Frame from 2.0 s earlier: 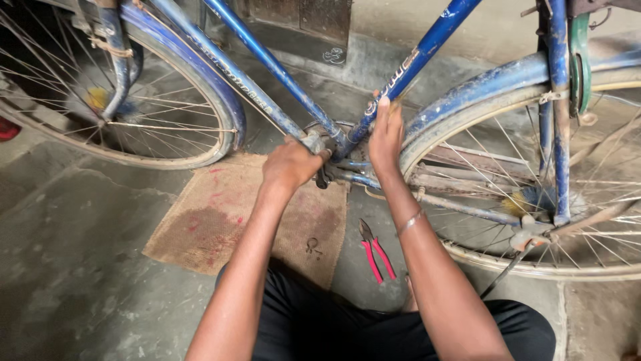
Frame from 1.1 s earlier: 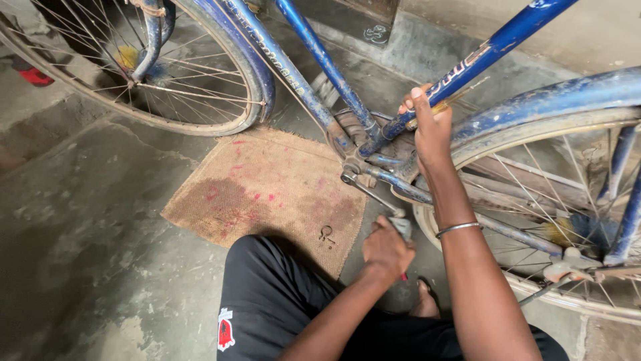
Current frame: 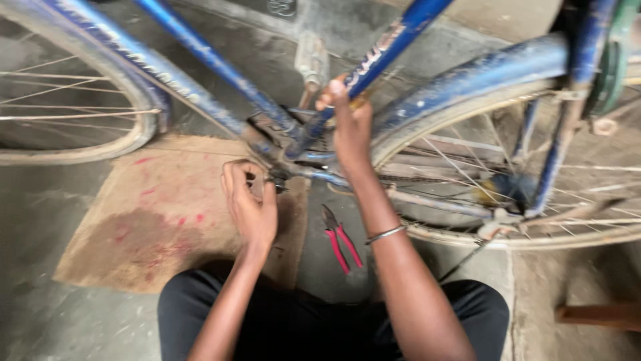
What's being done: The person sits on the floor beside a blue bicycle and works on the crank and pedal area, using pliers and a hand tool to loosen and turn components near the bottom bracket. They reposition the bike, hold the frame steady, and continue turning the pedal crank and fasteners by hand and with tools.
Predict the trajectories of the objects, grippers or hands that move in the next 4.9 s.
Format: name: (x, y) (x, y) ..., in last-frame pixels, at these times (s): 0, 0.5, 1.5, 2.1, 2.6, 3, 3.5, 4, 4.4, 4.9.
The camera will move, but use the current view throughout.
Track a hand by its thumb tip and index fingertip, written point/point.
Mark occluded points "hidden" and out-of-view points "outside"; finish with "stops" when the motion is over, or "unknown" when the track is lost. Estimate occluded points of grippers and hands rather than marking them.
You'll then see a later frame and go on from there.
grey pedal with crank arm: (255, 189) (261, 233) stops
red-handled pliers: (339, 238) (339, 238) (337, 235) (316, 266) (172, 210) (205, 147) (214, 133) (218, 129) (217, 132) (210, 154)
small yellow-handled screwdriver: (361, 100) (314, 238) (312, 270) stops
left hand: (266, 182)/(258, 174) (290, 249)/(290, 244) (306, 279)/(300, 266) (292, 276)/(303, 287) (204, 219)/(207, 214) (228, 159)/(226, 164) (235, 157)/(221, 160) (240, 148)/(238, 146) (238, 154)/(228, 152) (216, 173)/(216, 171)
right hand: (335, 81)/(332, 82) (305, 243)/(311, 243) (332, 259)/(353, 236) (323, 284)/(315, 284) (325, 184)/(339, 154) (354, 72)/(354, 97) (357, 81)/(359, 103) (356, 80)/(358, 104) (353, 80)/(355, 103) (345, 80)/(345, 102)

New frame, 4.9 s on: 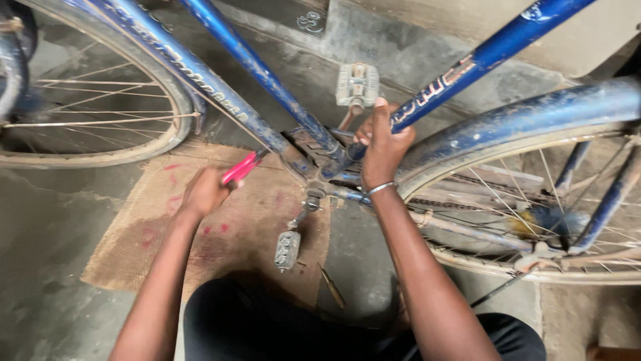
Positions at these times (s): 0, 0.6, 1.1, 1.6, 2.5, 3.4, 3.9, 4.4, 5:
red-handled pliers: (243, 167) (299, 270) (334, 289) (354, 272) (359, 258) (353, 265) (350, 265) (352, 265) (357, 274)
left hand: (239, 183)/(239, 180) (299, 304)/(303, 301) (327, 312)/(327, 335) (293, 291)/(295, 295) (315, 183)/(326, 174) (325, 180)/(330, 169) (316, 179)/(324, 170) (312, 189)/(308, 186) (333, 206)/(330, 204)
right hand: (380, 101)/(378, 123) (299, 269)/(306, 250) (320, 293)/(310, 291) (342, 283)/(340, 271) (341, 261)/(339, 244) (338, 268)/(337, 251) (343, 278)/(354, 257) (342, 247)/(338, 242) (341, 188)/(336, 189)

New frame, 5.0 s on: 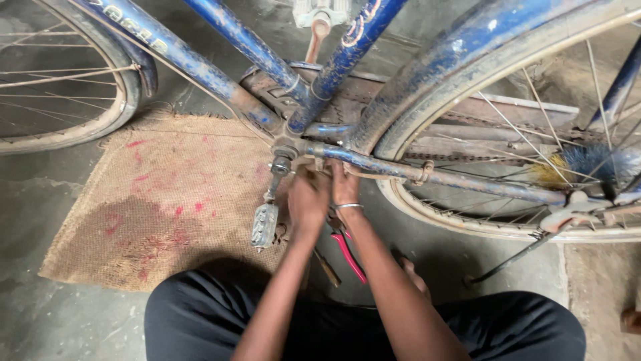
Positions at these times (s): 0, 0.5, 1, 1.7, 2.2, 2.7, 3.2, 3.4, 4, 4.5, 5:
blue bicycle: (297, 124) (297, 124) (297, 124) (297, 124) (297, 124) (297, 124) (297, 124) (322, 87) (312, 97) (313, 97) (291, 124)
grey pedal with crank arm: (264, 226) (251, 208) (160, 155) (291, 130) (296, 139) (305, 136) (314, 120) (310, 120) (299, 127) (288, 137) (317, 154)
left hand: (325, 175)/(322, 173) (260, 216)/(250, 210) (176, 164)/(158, 153) (322, 137)/(308, 152) (311, 132)/(296, 149) (323, 143)/(301, 146) (356, 133)/(314, 145) (338, 129)/(309, 146) (301, 155)/(286, 156) (298, 150)/(263, 155) (326, 169)/(292, 163)
right hand: (334, 155)/(329, 156) (335, 154)/(331, 157) (330, 159)/(329, 163) (352, 149)/(343, 142) (350, 175)/(345, 162) (341, 189)/(335, 186) (428, 91)/(430, 62) outside outside outside outside

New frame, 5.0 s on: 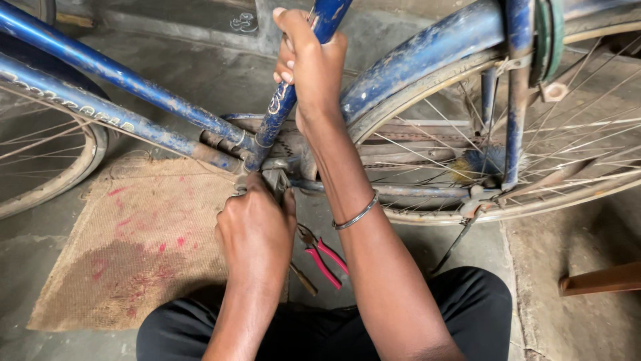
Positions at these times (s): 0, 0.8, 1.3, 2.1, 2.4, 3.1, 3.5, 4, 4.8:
grey pedal with crank arm: (272, 185) (323, 200) (235, 231) (163, 199) (162, 188) (166, 184) (184, 173) (328, 188) (174, 177)
left hand: (289, 193)/(260, 192) (322, 216)/(317, 213) (245, 243)/(227, 237) (159, 208)/(157, 204) (164, 200)/(159, 197) (170, 195)/(162, 194) (187, 187)/(180, 190) (333, 219)/(328, 219) (180, 188)/(167, 183)
right hand: (282, 14)/(292, 44) (289, 10)/(302, 37) (298, 11)/(317, 40) (316, 6)/(330, 35) (316, 4)/(333, 36) (308, 6)/(325, 37) (300, 18)/(318, 47) stops

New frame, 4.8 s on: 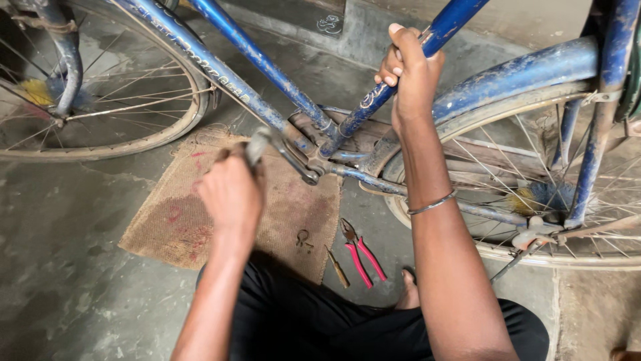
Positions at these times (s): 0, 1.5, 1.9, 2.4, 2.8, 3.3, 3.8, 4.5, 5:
blue bicycle: (327, 148) (341, 141) (328, 149) (329, 150) (330, 149) (336, 148) (334, 149) (333, 148) (340, 144)
grey pedal with crank arm: (255, 148) (335, 160) (369, 220) (282, 212) (279, 218) stops
left hand: (251, 161)/(241, 154) (340, 177)/(325, 179) (368, 239)/(356, 227) (286, 220)/(276, 227) (264, 220)/(263, 215) (302, 129)/(307, 107) (276, 107)/(303, 113) (281, 130)/(298, 113) (302, 130)/(298, 121)
right hand: (396, 28)/(405, 57) (407, 28)/(416, 56) (404, 27)/(413, 56) (408, 24)/(418, 53) (426, 16)/(429, 42) (442, 9)/(449, 34) (445, 8)/(446, 42) (439, 17)/(441, 43) (320, 215)/(336, 198)

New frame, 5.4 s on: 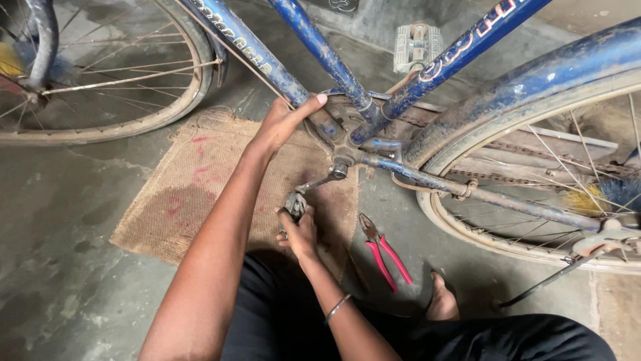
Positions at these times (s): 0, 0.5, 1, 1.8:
grey pedal with crank arm: (294, 207) (252, 192) (242, 171) (273, 145)
left hand: (321, 101)/(320, 102) (322, 107)/(319, 105) (307, 93)/(306, 94) (303, 94)/(308, 95)
right hand: (276, 208)/(295, 206) (246, 190)/(267, 180) (225, 171)/(235, 174) (263, 142)/(252, 152)

